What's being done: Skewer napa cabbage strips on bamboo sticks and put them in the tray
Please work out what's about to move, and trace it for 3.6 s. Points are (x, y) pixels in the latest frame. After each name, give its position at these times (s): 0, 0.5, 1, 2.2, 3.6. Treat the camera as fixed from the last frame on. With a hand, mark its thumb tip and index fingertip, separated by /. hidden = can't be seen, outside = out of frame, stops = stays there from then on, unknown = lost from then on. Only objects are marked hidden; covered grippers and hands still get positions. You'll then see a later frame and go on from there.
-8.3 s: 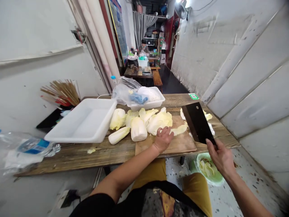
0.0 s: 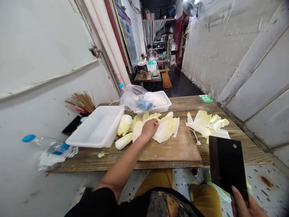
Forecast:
black cleaver: hidden hidden (224, 154) (180, 148) (201, 156)
napa cabbage leaf: (164, 130) (166, 128) (187, 151) (181, 158) (181, 158)
left hand: (158, 126)/(158, 124) (164, 137)/(160, 136) (173, 149)/(173, 148) (168, 156)/(171, 153) (167, 160)/(166, 162)

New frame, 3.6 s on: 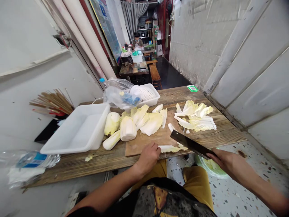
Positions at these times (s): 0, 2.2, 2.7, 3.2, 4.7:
black cleaver: (190, 143) hidden hidden (204, 138) (168, 135)
napa cabbage leaf: (152, 124) (152, 124) (154, 120) (170, 135) (170, 143)
left hand: (159, 152)/(158, 154) (173, 126)/(173, 126) (156, 132)/(153, 130) (164, 141)/(164, 140) (160, 143)/(162, 140)

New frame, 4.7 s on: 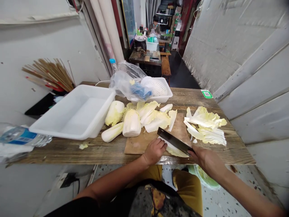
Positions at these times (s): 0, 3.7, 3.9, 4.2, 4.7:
napa cabbage leaf: (157, 121) (171, 148) (172, 150) (172, 152) (171, 148)

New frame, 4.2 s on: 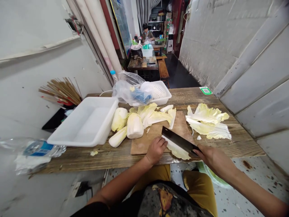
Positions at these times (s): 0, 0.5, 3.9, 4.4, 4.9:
black cleaver: (179, 141) (177, 138) hidden hidden (201, 105)
napa cabbage leaf: (177, 150) (176, 147) (174, 132) stops
left hand: (166, 145)/(168, 142) (166, 145)/(168, 142) (150, 119)/(150, 115) (155, 123)/(156, 114) (151, 146)/(155, 147)
right hand: (195, 150)/(200, 155) (191, 148)/(195, 151) unknown

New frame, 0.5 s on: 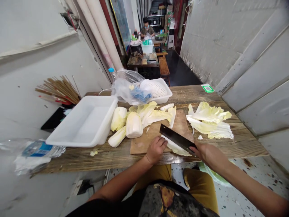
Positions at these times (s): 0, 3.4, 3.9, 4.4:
black cleaver: (177, 139) hidden hidden (203, 105)
napa cabbage leaf: (177, 148) (174, 133) stops
left hand: (166, 146)/(168, 142) (149, 119)/(150, 115) (155, 123)/(156, 114) (151, 147)/(155, 147)

